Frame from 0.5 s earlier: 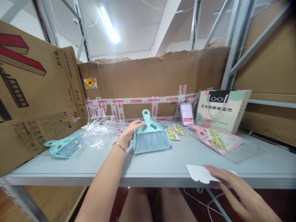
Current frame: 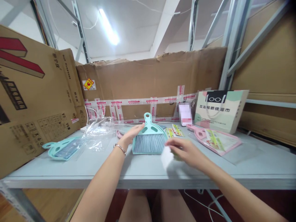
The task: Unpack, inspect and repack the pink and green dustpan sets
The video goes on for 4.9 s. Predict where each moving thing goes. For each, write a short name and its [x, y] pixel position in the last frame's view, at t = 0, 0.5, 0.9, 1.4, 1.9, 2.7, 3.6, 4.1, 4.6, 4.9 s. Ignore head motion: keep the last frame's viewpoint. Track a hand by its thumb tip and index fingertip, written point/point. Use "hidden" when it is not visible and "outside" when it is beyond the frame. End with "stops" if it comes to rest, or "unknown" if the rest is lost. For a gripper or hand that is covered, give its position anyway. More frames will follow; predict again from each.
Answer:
green dustpan and brush set: [149, 137] [150, 133] [149, 121] [161, 120] [159, 121] [155, 133] [156, 124] [155, 130] [154, 135] [153, 134]
yellow-green label card: [167, 158] [150, 140] [151, 123] [164, 122] [163, 122] [162, 132] [162, 125] [156, 131] [154, 133] [153, 131]
clear plastic bag: [99, 134] [99, 134] [99, 134] [99, 131] [113, 115] [125, 121] [141, 116] [149, 122] [153, 133] [153, 133]
left hand: [146, 124]/[148, 127] [150, 133]/[148, 126] [147, 122]/[141, 117] [118, 119]/[115, 118] [115, 118]/[118, 113] [120, 121]/[117, 107] [147, 123]/[149, 117] [151, 132]/[149, 125] [148, 134]/[147, 131] [144, 130]/[144, 130]
right hand: [169, 146]/[166, 148] [153, 136]/[156, 134] [157, 126]/[156, 124] [162, 126]/[163, 120] [162, 126]/[164, 121] [164, 133]/[162, 130] [160, 128]/[160, 125] [164, 127]/[163, 126] [162, 130]/[164, 131] [162, 131]/[160, 128]

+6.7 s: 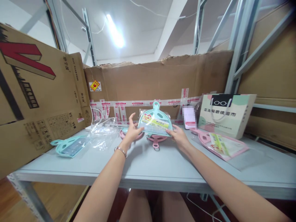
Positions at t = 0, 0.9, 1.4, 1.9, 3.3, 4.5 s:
green dustpan and brush set: [155, 121] [153, 123] [185, 129] [215, 136] [219, 139] [219, 139]
yellow-green label card: [155, 122] [154, 127] [185, 132] [215, 137] [220, 139] [220, 139]
clear plastic bag: [155, 124] [153, 126] [185, 133] [217, 140] [222, 142] [222, 142]
green dustpan: [126, 130] [126, 130] [137, 130] hidden [134, 120] [152, 140]
left hand: [145, 127]/[138, 115] [149, 132]/[147, 130] [136, 128]/[137, 129] unknown

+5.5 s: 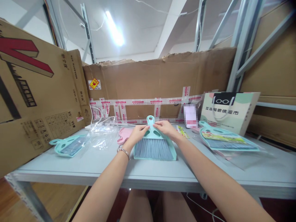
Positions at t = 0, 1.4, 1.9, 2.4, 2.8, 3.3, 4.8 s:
green dustpan: [154, 145] [148, 135] [146, 131] [145, 128] [145, 129] [142, 128] [148, 127]
green hand brush: [153, 141] [148, 132] [145, 130] [142, 127] [142, 127] [141, 126] [146, 125]
yellow-green label card: [182, 131] [182, 132] [156, 122] [153, 123] [142, 132] [146, 127] [150, 127]
clear plastic bag: [102, 136] [102, 136] [102, 136] [102, 136] [102, 136] [102, 136] [99, 130]
left hand: [151, 126]/[147, 134] [144, 124]/[143, 123] unknown
right hand: [151, 125]/[152, 130] [177, 133]/[182, 127] [154, 122]/[158, 115] [142, 144]/[148, 117] [141, 149]/[139, 126] [145, 141]/[145, 126] [150, 129]/[150, 127]

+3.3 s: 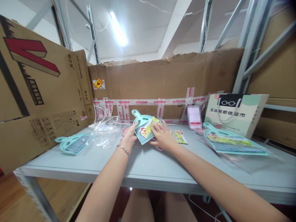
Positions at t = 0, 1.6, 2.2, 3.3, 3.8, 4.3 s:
green dustpan: [146, 128] [152, 127] [153, 127] [150, 124] [150, 127] [148, 127]
green hand brush: [144, 126] [149, 125] [151, 125] [149, 121] [150, 124] [148, 125]
clear plastic bag: [105, 134] [103, 129] [143, 114] [150, 116] [152, 120] [149, 124]
left hand: [140, 121]/[143, 122] [118, 127]/[116, 125] [142, 122]/[147, 119] [146, 131]/[143, 125] [143, 130]/[141, 125] [142, 130]/[144, 126]
right hand: [148, 141]/[149, 126] [153, 129]/[154, 127] [153, 129]/[154, 127] [160, 123]/[162, 124] [158, 126]/[159, 126] [159, 131]/[157, 127]

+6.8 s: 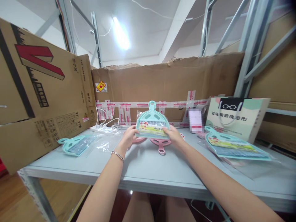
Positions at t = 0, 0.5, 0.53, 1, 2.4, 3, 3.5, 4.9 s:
green dustpan: [153, 123] [233, 137] [233, 137] hidden [231, 141] stops
green hand brush: [153, 120] [230, 134] [230, 135] hidden [228, 138] stops
yellow-green label card: [152, 129] [239, 141] [238, 141] hidden [235, 144] stops
clear plastic bag: [152, 125] [236, 141] [236, 141] hidden [233, 144] stops
pink dustpan: [139, 139] [139, 139] [139, 139] [137, 136] [138, 121] [128, 120] [148, 115] [160, 143]
pink hand brush: [161, 143] [161, 143] [161, 143] [161, 143] [161, 143] [152, 135] [161, 114] [159, 133]
left hand: [141, 133]/[142, 127] [132, 122]/[132, 123] [131, 121]/[131, 123] [141, 137]/[138, 139] [130, 121]/[129, 120] [121, 120]/[120, 117] [148, 107]/[150, 109] [158, 135]/[154, 142]
right hand: [163, 127]/[163, 125] [251, 130]/[251, 134] unknown

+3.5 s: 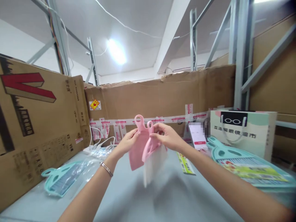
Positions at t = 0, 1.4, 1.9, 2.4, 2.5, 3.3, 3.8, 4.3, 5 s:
pink dustpan: [140, 147] [159, 174] [159, 175] [159, 175] [159, 176] [158, 171] [154, 163] [155, 163] [152, 150]
pink hand brush: [153, 153] [158, 173] [159, 174] [159, 174] [159, 174] [157, 168] [154, 160] [154, 160] [151, 148]
yellow-green label card: [186, 163] [186, 163] [186, 163] [186, 163] [186, 163] [183, 162] [172, 151] [156, 169] [153, 150]
left hand: [141, 132]/[145, 132] [157, 161]/[153, 171] [157, 162]/[152, 171] [156, 162]/[152, 172] [157, 162]/[153, 172] [152, 157]/[151, 156] [149, 155]/[148, 155] [153, 159]/[155, 156] [149, 153]/[145, 144]
right hand: [151, 135]/[152, 134] [156, 157]/[156, 159] [156, 159]/[155, 161] [156, 159]/[155, 161] [155, 158]/[154, 161] [181, 162]/[187, 161] [169, 150]/[172, 145] [159, 172]/[155, 161] [160, 151]/[158, 150]

